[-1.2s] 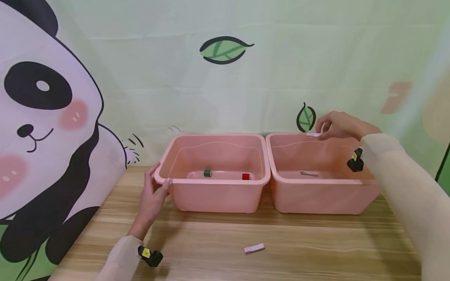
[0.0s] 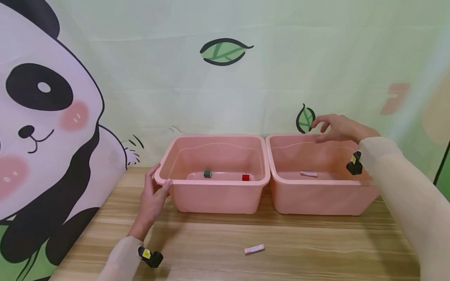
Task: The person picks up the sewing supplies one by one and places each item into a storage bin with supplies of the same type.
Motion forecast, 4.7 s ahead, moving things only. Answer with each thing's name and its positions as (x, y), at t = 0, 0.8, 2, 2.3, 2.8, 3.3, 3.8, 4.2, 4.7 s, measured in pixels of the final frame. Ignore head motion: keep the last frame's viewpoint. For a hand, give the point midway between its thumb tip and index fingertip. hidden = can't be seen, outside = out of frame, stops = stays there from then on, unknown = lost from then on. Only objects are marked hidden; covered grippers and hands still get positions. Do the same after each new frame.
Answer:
right hand: (302, 136) (297, 139) (273, 159) (269, 167) (256, 184) (248, 206) (243, 222) (244, 229) (247, 240)

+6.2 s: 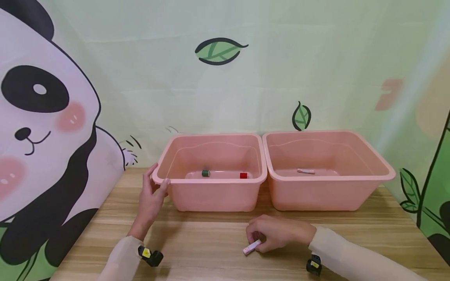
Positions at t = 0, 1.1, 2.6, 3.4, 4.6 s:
small pink-and-white clip: (252, 247) (247, 220) (260, 178) (273, 146) (307, 131)
right hand: (250, 239) (244, 214) (257, 175) (268, 147) (299, 134)

